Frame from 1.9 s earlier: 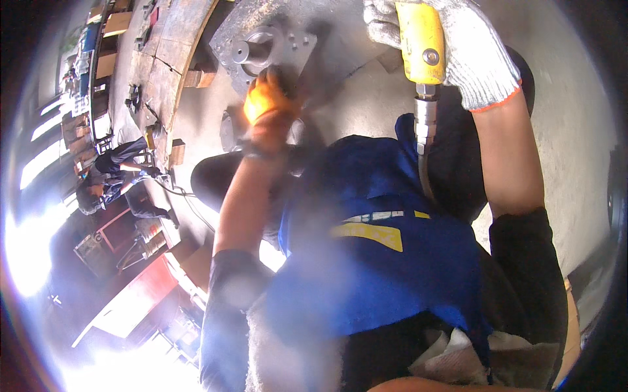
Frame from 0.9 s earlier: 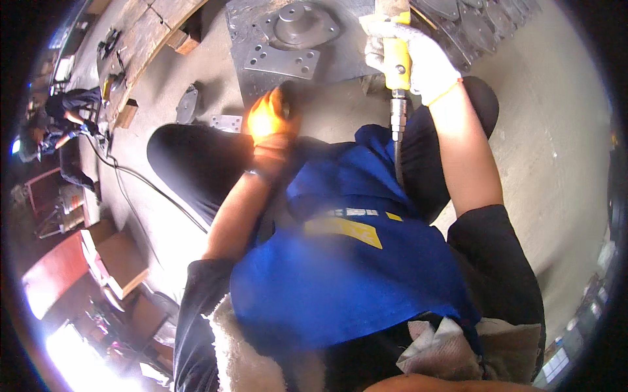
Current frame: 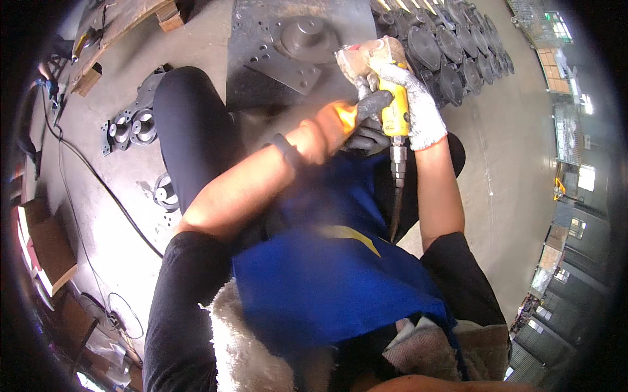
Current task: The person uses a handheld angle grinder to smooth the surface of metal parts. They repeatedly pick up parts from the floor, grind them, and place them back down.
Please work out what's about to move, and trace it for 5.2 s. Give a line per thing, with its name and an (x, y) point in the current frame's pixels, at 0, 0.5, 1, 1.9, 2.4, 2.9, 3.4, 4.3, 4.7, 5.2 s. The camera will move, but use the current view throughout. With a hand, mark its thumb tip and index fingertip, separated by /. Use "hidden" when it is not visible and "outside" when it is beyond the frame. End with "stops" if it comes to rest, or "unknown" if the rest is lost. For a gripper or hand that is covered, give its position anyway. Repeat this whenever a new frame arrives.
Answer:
yellow pneumatic angle grinder: (387, 83) (366, 70) (369, 74) (375, 71) (364, 65) (376, 72) (373, 70) (372, 69) stops
left hand: (383, 103)/(385, 107) (373, 112)/(376, 107) (384, 106)/(376, 114) (399, 103)/(395, 90) (393, 82)/(376, 103) (405, 107)/(380, 114) (396, 110)/(373, 109) (395, 105)/(373, 108) (398, 112)/(375, 111) (403, 105)/(376, 107)
right hand: (387, 70)/(374, 68) (355, 50)/(339, 51) (357, 61)/(349, 65) (369, 62)/(361, 63) (359, 57)/(350, 58) (375, 64)/(368, 66) (369, 60)/(360, 65) (367, 60)/(358, 62) (372, 63)/(364, 60) (369, 56)/(360, 59)

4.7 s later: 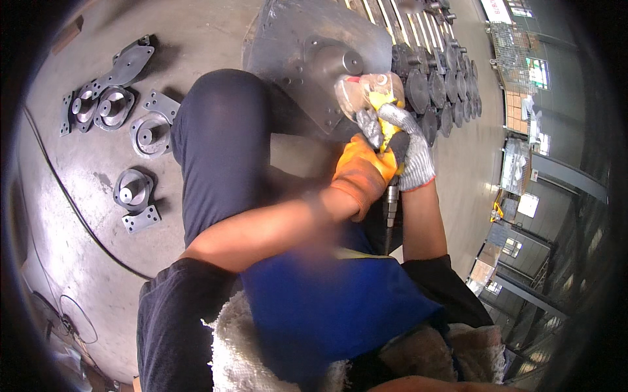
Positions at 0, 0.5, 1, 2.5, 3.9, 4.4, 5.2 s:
yellow pneumatic angle grinder: (383, 114) (385, 112) (415, 134) (423, 137) (419, 129) (411, 122) (436, 125)
metal flange part with hub and drilled plate: (322, 76) (322, 76) (322, 76) (322, 76) (322, 76) (330, 71) (317, 33)
left hand: (390, 157)/(366, 148) (399, 155)/(370, 146) (415, 174)/(399, 159) (383, 182)/(399, 168) (310, 167)/(306, 144) (296, 97)/(303, 84) outside/(319, 9)
right hand: (388, 114)/(376, 103) (388, 106)/(373, 102) (416, 133)/(399, 130) (428, 118)/(417, 106) (422, 113)/(412, 104) (415, 108)/(403, 98) (442, 112)/(429, 103)

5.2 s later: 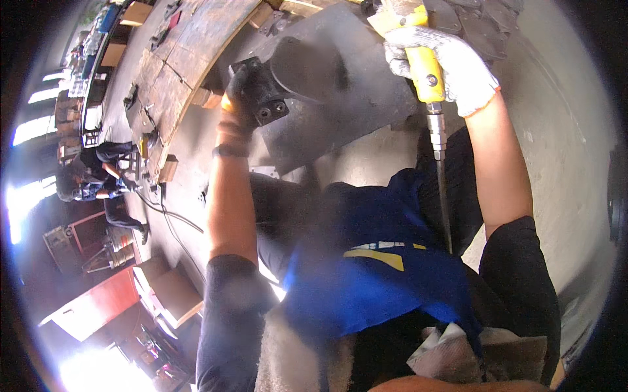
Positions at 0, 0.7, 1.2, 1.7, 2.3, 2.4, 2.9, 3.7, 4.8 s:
yellow pneumatic angle grinder: (418, 55) (404, 68) (378, 80) (306, 96) (291, 93) (290, 94) (354, 111) (354, 110) (349, 105)
metal flange part with hub and drilled plate: (283, 78) (290, 93) (291, 102) stops
left hand: (244, 71)/(262, 66) (291, 147)/(296, 134) (334, 142)/(342, 134) (296, 128)/(295, 120) (317, 113)/(320, 112) (319, 113)/(321, 114) (384, 140)/(384, 128) (385, 144)/(385, 128) (380, 133)/(381, 124)
right hand: (401, 37)/(388, 41) (384, 54)/(373, 54) (355, 73)/(348, 73) (300, 87)/(297, 92) (265, 103)/(269, 108) (267, 105)/(271, 110) (330, 131)/(335, 129) (326, 135)/(332, 131) (326, 121)/(332, 118)

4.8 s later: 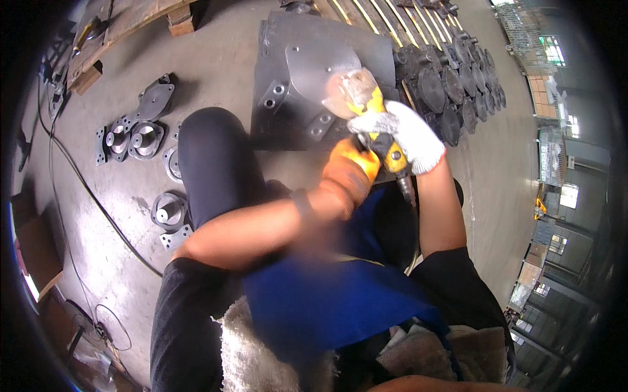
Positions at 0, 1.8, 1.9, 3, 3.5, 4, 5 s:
yellow pneumatic angle grinder: (373, 120) (427, 129) (429, 132) (392, 131) (343, 94) (442, 121) (445, 125)
metal flange part with hub and drilled plate: (312, 82) (312, 82) (312, 82) (312, 82) (312, 82) (313, 79) (332, 76)
left hand: (375, 153)/(374, 146) (299, 58)/(302, 59) (301, 77)/(307, 77) (388, 176)/(396, 152) (345, 135)/(346, 129) (326, 56)/(323, 27) (327, 101)/(327, 88)
right hand: (363, 123)/(359, 122) (430, 115)/(416, 114) (432, 119)/(417, 116) (381, 128)/(374, 131) (353, 78)/(332, 81) (445, 103)/(433, 100) (459, 119)/(444, 104)

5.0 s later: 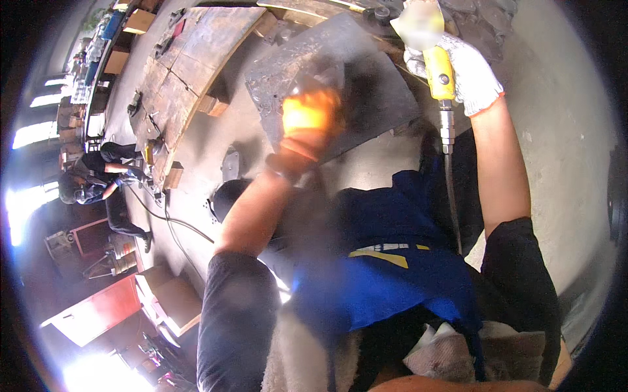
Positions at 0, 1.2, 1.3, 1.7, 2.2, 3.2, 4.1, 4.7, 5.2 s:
yellow pneumatic angle grinder: (435, 57) (429, 58) (430, 56) (431, 57) (421, 57) (420, 54) (423, 52) (418, 61) (419, 73)
metal flange part with hub and drilled plate: (316, 88) (323, 116) (323, 116) (336, 107) (257, 100) (271, 221) (261, 212) stops
left hand: (330, 109)/(321, 99) (363, 193)/(358, 179) (349, 170)/(332, 148) (355, 115)/(330, 102) (242, 105)/(240, 107) (266, 215)/(268, 221) (337, 232)/(336, 229) (279, 213)/(277, 206) (242, 90)/(242, 92)
right hand: (442, 38)/(417, 35) (414, 40)/(397, 39) (416, 40)/(400, 40) (411, 42)/(404, 46) (397, 45)/(398, 50) (403, 50)/(408, 55) (401, 45)/(408, 52) (402, 58)/(407, 66) (400, 73)/(408, 75)

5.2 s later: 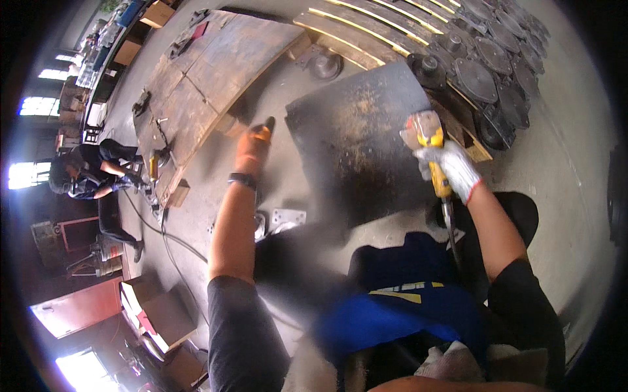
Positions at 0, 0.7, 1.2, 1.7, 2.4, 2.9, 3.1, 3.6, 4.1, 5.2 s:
yellow pneumatic angle grinder: (433, 155) (454, 136) (463, 143) (457, 140) (455, 141) (442, 139) (434, 137) (456, 131) (450, 131) (449, 133)
dark metal flange part with hub and drilled plate: (321, 64) (321, 64) (321, 60) (328, 61) (319, 107) (267, 135) (251, 132) (374, 121) (386, 142) (367, 134)
left hand: (271, 135)/(269, 135) (298, 115)/(309, 125) (319, 67)/(314, 61) (335, 69)/(334, 63) (323, 117)/(319, 111) (266, 133)/(258, 134) (241, 128)/(238, 127) (374, 136)/(366, 126) (376, 167)/(365, 141) (367, 126)/(349, 108)
right hand: (418, 155)/(423, 153) (444, 138)/(448, 133) (450, 148)/(452, 147) (438, 149)/(448, 150) (440, 150)/(445, 147) (427, 143)/(432, 142) (421, 137)/(427, 140) (440, 127)/(440, 125) (436, 130)/(439, 128) (438, 129)/(437, 129)

